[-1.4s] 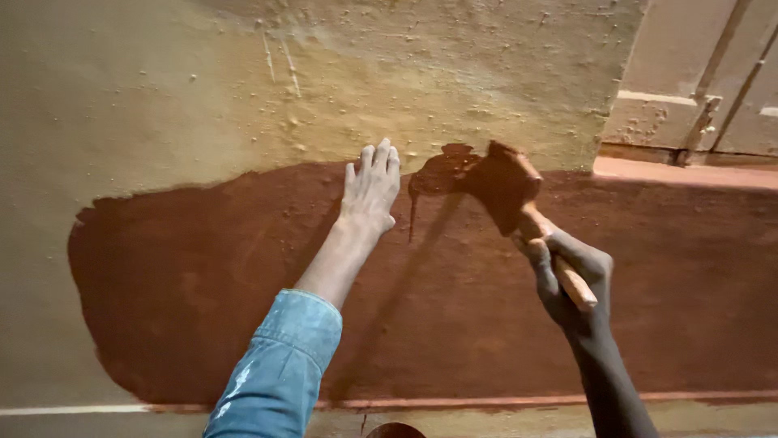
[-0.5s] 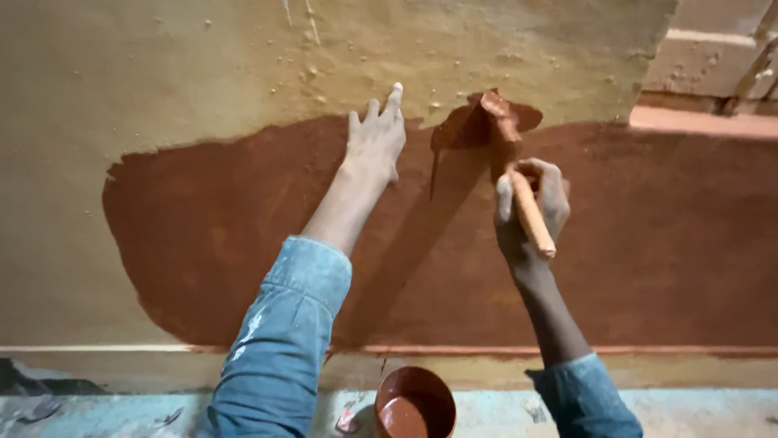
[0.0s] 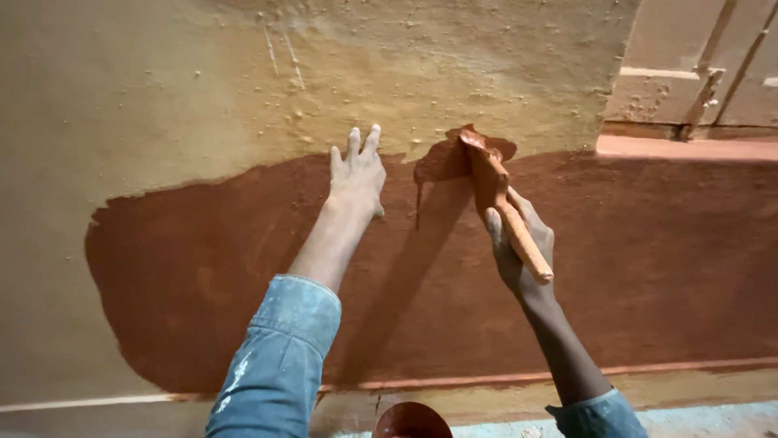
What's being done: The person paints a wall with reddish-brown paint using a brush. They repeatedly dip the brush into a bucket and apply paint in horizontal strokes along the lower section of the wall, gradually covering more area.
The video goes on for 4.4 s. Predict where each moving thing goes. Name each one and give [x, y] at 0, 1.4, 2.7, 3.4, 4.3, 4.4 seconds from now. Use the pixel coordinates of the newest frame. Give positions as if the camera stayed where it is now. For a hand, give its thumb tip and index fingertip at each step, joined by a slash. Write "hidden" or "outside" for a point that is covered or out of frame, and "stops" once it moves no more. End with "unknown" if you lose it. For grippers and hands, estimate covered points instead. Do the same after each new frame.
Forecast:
wide paint brush with wooden handle: [500, 197] [482, 193] [461, 200] [489, 194] [476, 216] [495, 213]
left hand: [379, 218]/[367, 161] [348, 213]/[357, 132] [351, 216]/[359, 136] [367, 190]/[372, 95] [367, 204]/[339, 110] [364, 211]/[341, 115]
right hand: [490, 208]/[505, 182] [469, 201]/[482, 177] [450, 201]/[462, 179] [477, 198]/[483, 182] [474, 242]/[490, 207] [491, 236]/[510, 203]

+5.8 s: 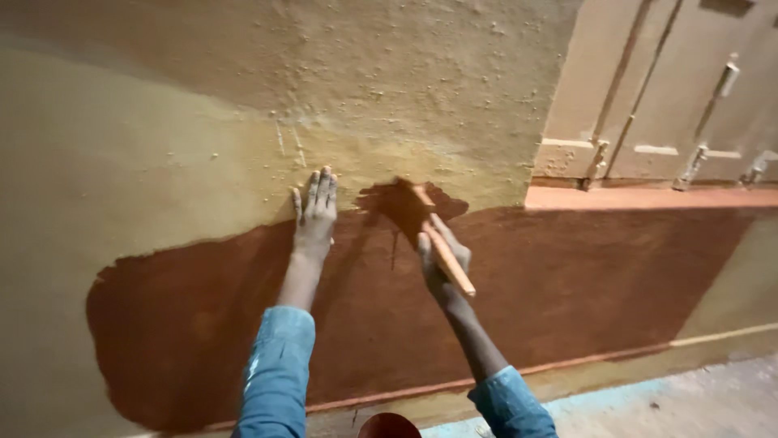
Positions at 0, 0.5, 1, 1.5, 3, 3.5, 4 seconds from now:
wide paint brush with wooden handle: [427, 226] [445, 230] [399, 242] [488, 236] [498, 225] [416, 263] [496, 247]
left hand: [323, 230]/[331, 181] [307, 225]/[316, 181] [320, 241]/[320, 182] [315, 238]/[321, 182] [303, 228]/[319, 176] [318, 234]/[328, 180] [314, 239]/[323, 186]
right hand: [422, 235]/[428, 221] [436, 234]/[446, 220] [395, 251]/[399, 231] [482, 241]/[486, 233] [488, 234]/[495, 223] [405, 277]/[413, 270] [486, 254]/[491, 249]

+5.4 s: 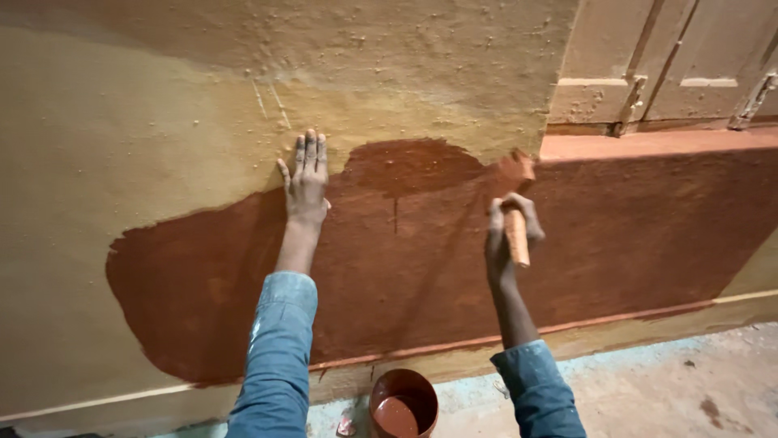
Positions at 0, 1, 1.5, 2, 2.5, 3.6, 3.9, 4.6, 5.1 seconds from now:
wide paint brush with wooden handle: [512, 200] [528, 202] [439, 192] [481, 190] [439, 190] [472, 192] [409, 218] [464, 312] [452, 333]
left hand: [320, 197]/[320, 133] [319, 199]/[323, 138] [328, 201]/[327, 139] [330, 204]/[327, 138] [326, 203]/[324, 138] [325, 198]/[327, 135] [327, 199]/[328, 137] [332, 208]/[321, 136] [408, 329]/[391, 334]
right hand: [498, 200]/[504, 200] [514, 200]/[523, 204] [441, 198]/[453, 195] [487, 190]/[500, 190] [440, 200]/[447, 195] [464, 197]/[472, 196] [407, 231]/[410, 228] [465, 322]/[469, 319] [451, 336]/[451, 333]

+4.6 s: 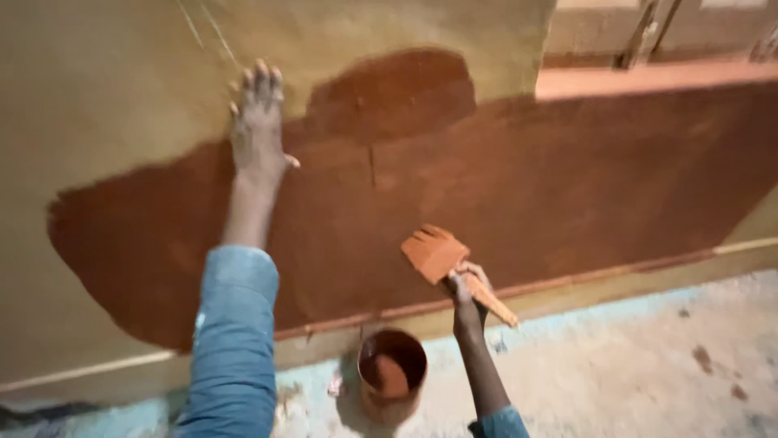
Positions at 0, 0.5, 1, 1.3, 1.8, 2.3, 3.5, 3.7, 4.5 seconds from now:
wide paint brush with wooden handle: [452, 268] [441, 289] [450, 329] [435, 342] [414, 352] [408, 343] [464, 278] [453, 216] [225, 186]
left hand: [297, 163]/[271, 74] [394, 288]/[376, 293] [373, 344]/[364, 323] [386, 370]/[377, 321] [368, 405]/[362, 333] [379, 394]/[358, 352] [308, 258]/[290, 237] [277, 226]/[238, 189] [185, 194]/[134, 139]
right hand: [453, 278]/[458, 275] [439, 292]/[439, 289] [451, 319]/[450, 323] [433, 350]/[436, 341] [408, 351]/[407, 351] [407, 354]/[402, 347] [478, 280]/[480, 271] [465, 233]/[476, 223] [216, 203]/[227, 199]

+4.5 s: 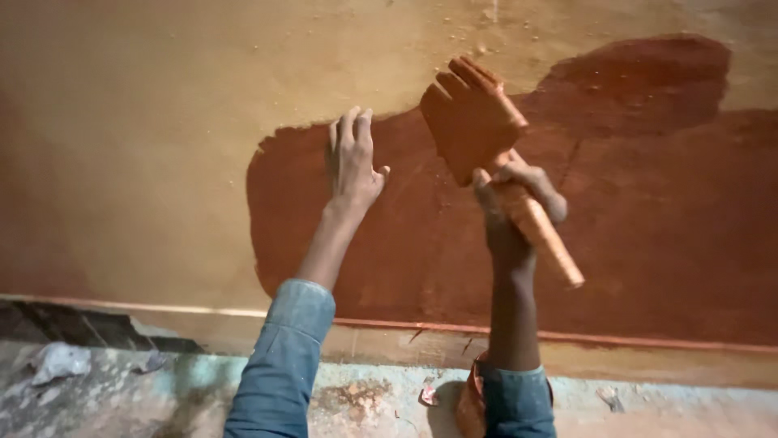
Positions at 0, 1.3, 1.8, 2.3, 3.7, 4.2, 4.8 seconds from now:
wide paint brush with wooden handle: [496, 161] [416, 154] [470, 162] [469, 156] [494, 158] [464, 170] [448, 166]
left hand: [382, 172]/[367, 114] [343, 146]/[322, 83] [321, 115]/[332, 72] [338, 139]/[343, 43] [322, 141]/[339, 58] [318, 140]/[332, 55] [332, 145]/[336, 60]
right hand: [477, 177]/[497, 174] [403, 171]/[413, 166] [462, 171]/[464, 167] [451, 161]/[454, 168] [497, 153]/[517, 143] [474, 166]/[475, 170] [460, 165]/[489, 131]

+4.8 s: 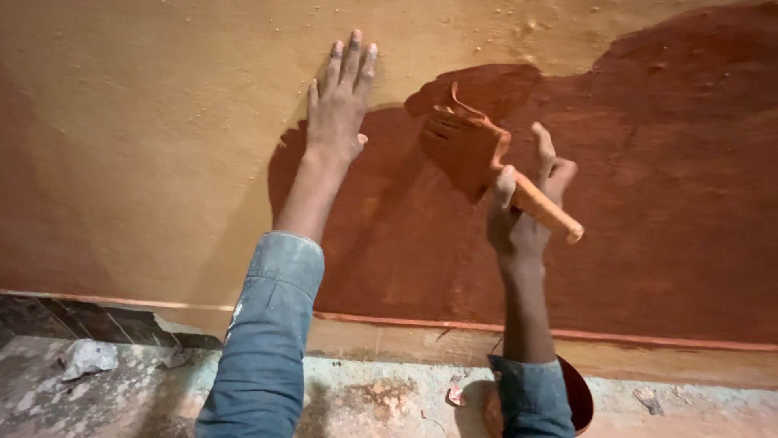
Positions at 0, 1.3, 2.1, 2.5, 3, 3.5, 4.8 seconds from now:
wide paint brush with wooden handle: [492, 168] [456, 181] [526, 175] [421, 172] [501, 160] [460, 168] [440, 195]
left hand: [361, 139]/[372, 46] [330, 108]/[360, 55] [338, 170]/[356, 46] [336, 156]/[344, 36] [341, 150]/[320, 35] [334, 163]/[336, 54] [368, 219]/[350, 133]
right hand: [507, 168]/[543, 130] [439, 198]/[441, 193] [506, 176]/[520, 179] [399, 177]/[409, 178] [485, 165]/[496, 170] [439, 170]/[449, 172] [426, 207]/[427, 177]

